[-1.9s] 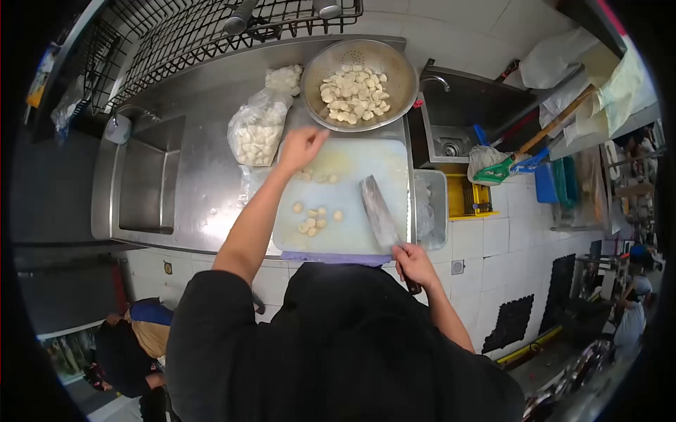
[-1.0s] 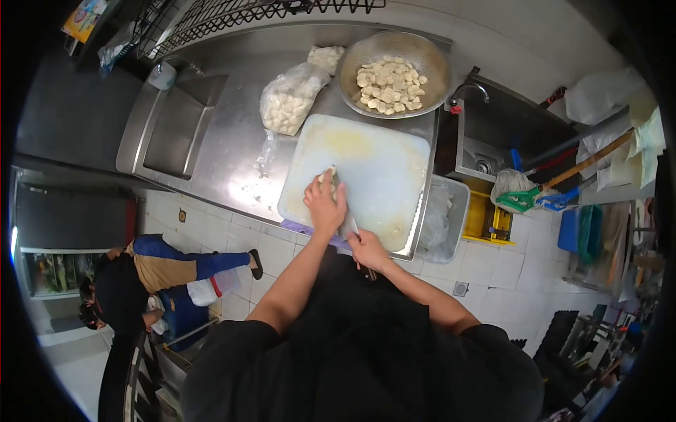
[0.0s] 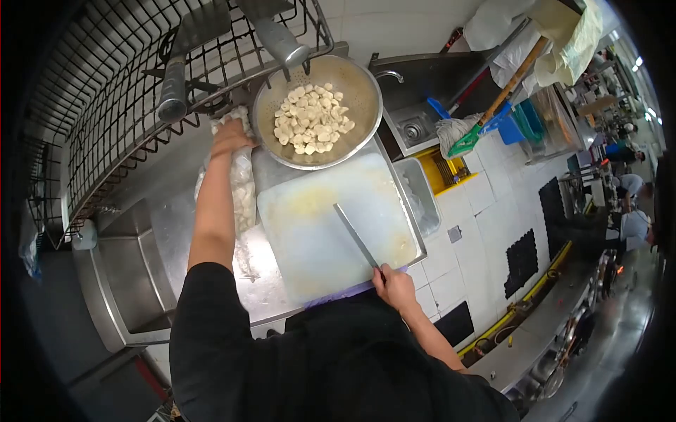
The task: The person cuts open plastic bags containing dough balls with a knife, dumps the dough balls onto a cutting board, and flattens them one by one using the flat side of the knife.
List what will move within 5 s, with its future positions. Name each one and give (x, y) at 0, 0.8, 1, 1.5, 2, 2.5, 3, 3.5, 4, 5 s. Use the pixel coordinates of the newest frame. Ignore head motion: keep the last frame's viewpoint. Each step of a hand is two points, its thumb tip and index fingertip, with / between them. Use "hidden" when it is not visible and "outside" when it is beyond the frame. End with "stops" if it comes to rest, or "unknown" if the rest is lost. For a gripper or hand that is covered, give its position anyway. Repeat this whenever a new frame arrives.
cleaver with dark handle: (361, 245) (374, 248) (389, 239) (388, 236) (327, 241) (404, 226) (363, 200) stops
small clear plastic bag: (232, 121) (215, 116) (260, 165) (340, 224) (329, 215) (324, 217) (328, 224) (327, 229) (335, 227) (350, 178)
pile of dough balls: (235, 119) (218, 115) (262, 164) (344, 220) (331, 209) (324, 215) (330, 225) (327, 230) (334, 236) (339, 232)
left hand: (254, 147)/(246, 136) (182, 113)/(179, 114) (220, 170)/(229, 154) (308, 229)/(309, 231) (296, 238)/(299, 240) (271, 229)/(272, 232) (337, 194)/(328, 194) (328, 195)/(327, 194) (329, 202)/(328, 203) (309, 204)/(312, 201)
right hand: (375, 273)/(384, 277) (390, 270)/(390, 266) (403, 262)/(407, 268) (407, 271)/(410, 265) (350, 253)/(361, 243) (432, 250)/(442, 243) (344, 219)/(355, 216) (347, 224)/(351, 220) (352, 204)/(354, 202) (390, 174)/(375, 171)

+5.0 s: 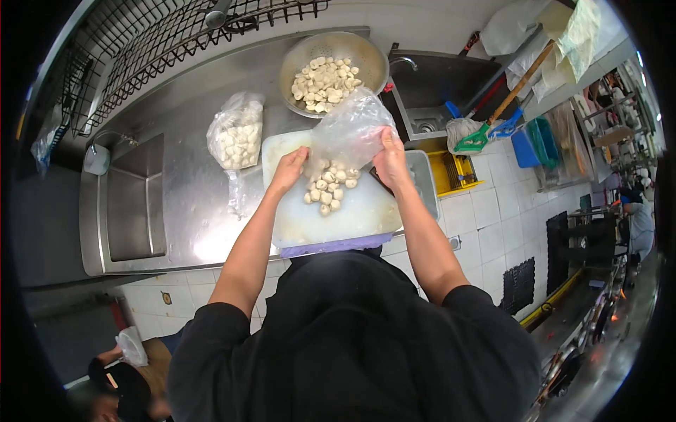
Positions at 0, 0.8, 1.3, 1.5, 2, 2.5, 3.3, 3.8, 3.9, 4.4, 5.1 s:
cleaver with dark handle: (376, 175) (376, 175) (359, 152) (357, 155) (370, 161) (368, 161) (366, 174) (365, 180) (365, 183) (368, 182) (362, 175)
pile of dough balls: (330, 185) (324, 172) (318, 185) (321, 183) (328, 188) stops
left hand: (307, 150)/(312, 152) (357, 187)/(352, 164) (359, 173)/(351, 169) (357, 172)/(351, 170) (317, 157)/(310, 159) (311, 165)/(294, 145) (328, 164)/(328, 144) (338, 177)/(333, 158) (340, 186)/(338, 161) (343, 192)/(348, 164) (348, 191)/(346, 168)
right hand: (384, 128)/(371, 127) (411, 169)/(416, 162) (372, 189)/(380, 176) (372, 190)/(379, 179) (383, 191)/(392, 188) (380, 187)/(388, 179) (373, 203)/(381, 206) (372, 207)/(380, 211) (375, 210)/(384, 215) (379, 208)/(386, 212) (369, 205)/(376, 207)

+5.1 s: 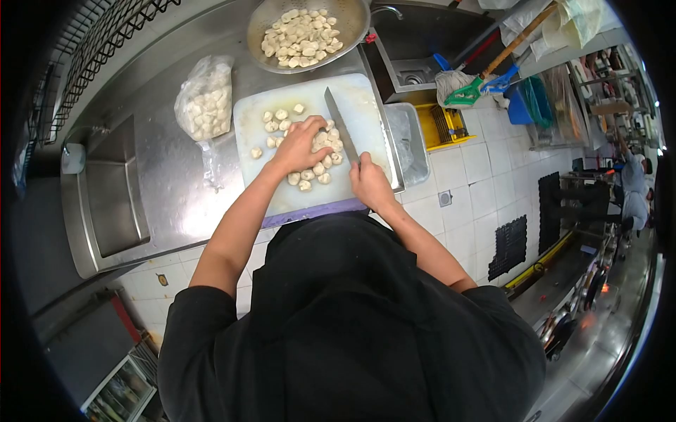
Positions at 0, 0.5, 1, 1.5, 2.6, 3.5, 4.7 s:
cleaver with dark handle: (343, 133) (346, 134) (345, 133) (350, 132) (348, 117) (348, 122) (339, 146)
right hand: (354, 164)/(361, 166) (354, 167)/(361, 168) (348, 171)/(355, 173) (351, 176)/(361, 177) (337, 152)/(340, 147) (353, 166)/(364, 154) (339, 184)/(347, 191)

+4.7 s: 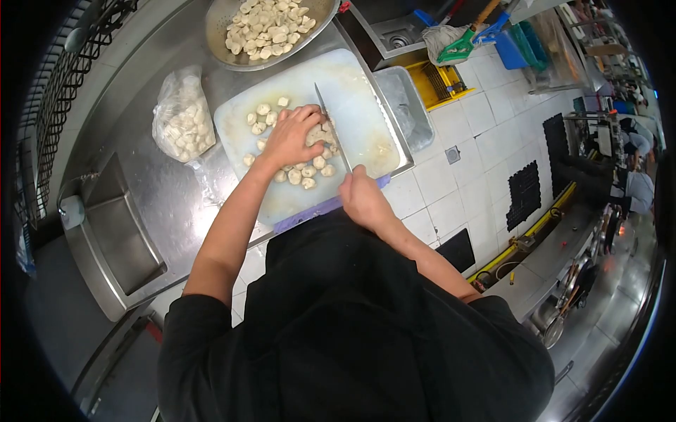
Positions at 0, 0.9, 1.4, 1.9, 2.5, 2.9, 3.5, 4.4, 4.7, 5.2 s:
cleaver with dark handle: (336, 137) (335, 111) (334, 115) (343, 127) (336, 138) (355, 129) (355, 131) (344, 156) (333, 147) (332, 123)
left hand: (320, 146)/(320, 123) (327, 142)/(323, 121) (332, 137)/(327, 126) (315, 151)/(309, 135) (335, 157)/(322, 139) (329, 159)/(319, 141) (328, 158)/(318, 145) (330, 156)/(322, 143) (327, 155)/(321, 143) (323, 156)/(317, 143)
right hand: (344, 178)/(354, 183) (353, 140)/(358, 144) (356, 150)/(360, 154) (366, 155)/(370, 166) (361, 167)/(368, 172) (379, 158)/(383, 168) (379, 161)/(382, 167) (370, 188)/(378, 188) (358, 180)/(365, 179) (353, 155)/(360, 156)

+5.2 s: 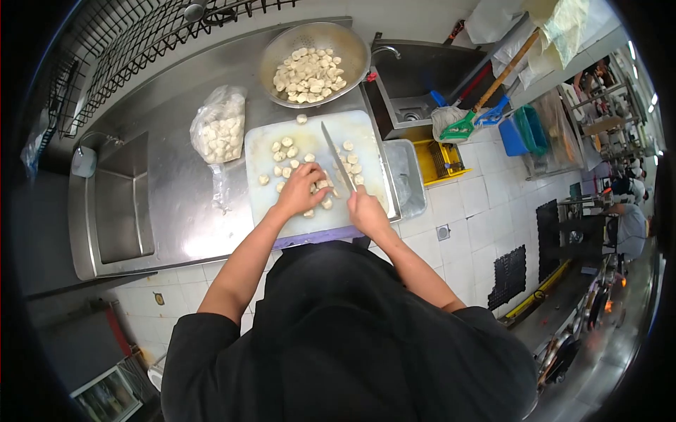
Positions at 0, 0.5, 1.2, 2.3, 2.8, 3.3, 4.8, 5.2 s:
cleaver with dark handle: (340, 165) (349, 192) (344, 193) (382, 187) (365, 184) (369, 127) (391, 158) (382, 170)
bunch of cut dough pieces: (351, 164) (351, 164) (351, 164) (357, 152) (367, 146) (376, 69) hidden hidden
left hand: (326, 190)/(324, 179) (322, 186)/(321, 176) (329, 187)/(328, 177) (369, 161)/(348, 140) (363, 156)/(352, 146) (364, 82)/(353, 70) (327, 178)/(332, 171) (339, 95)/(340, 79)
right hand: (351, 194)/(356, 197) (365, 220)/(368, 226) (358, 224)/(364, 228) (392, 204)/(386, 217) (373, 202)/(372, 215) (373, 139)/(369, 158) (406, 187)/(404, 193) (395, 188)/(395, 196)

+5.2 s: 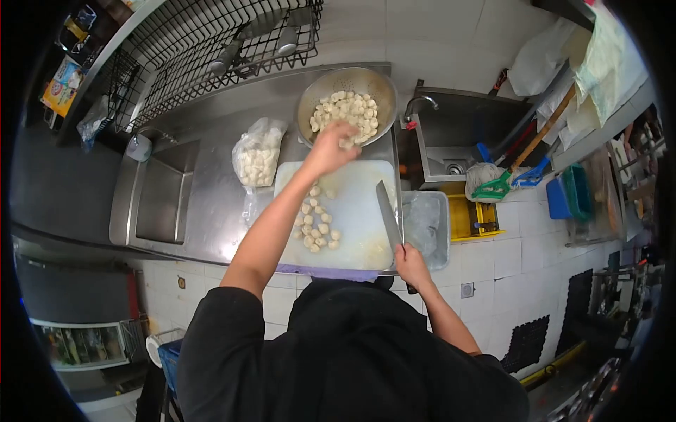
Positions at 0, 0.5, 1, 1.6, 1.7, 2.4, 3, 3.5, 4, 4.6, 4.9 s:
cleaver with dark handle: (391, 225) (367, 230) (375, 236) (359, 227) (357, 216) (389, 235) (360, 228) (353, 209) (384, 234) (392, 240) (382, 228)
single dough ball: hidden (291, 133) (343, 206) (346, 221) (345, 219) hidden hidden hidden hidden hidden hidden
left hand: (353, 148)/(356, 133) (304, 141)/(304, 136) (347, 210)/(348, 200) (350, 224)/(354, 220) (349, 221)/(353, 216) (352, 158)/(354, 152) (338, 213)/(344, 207) (338, 211)/(342, 202) (349, 201)/(354, 193) (366, 160)/(372, 155) (323, 174)/(325, 172)
right hand: (398, 245)/(400, 251) (364, 256)/(369, 263) (375, 263)/(383, 257) (365, 254)/(371, 255) (363, 243)/(369, 244) (383, 261)/(385, 267) (362, 259)/(371, 260) (357, 232)/(364, 232) (380, 259)/(378, 266) (384, 266)/(383, 271) (376, 260)/(382, 263)

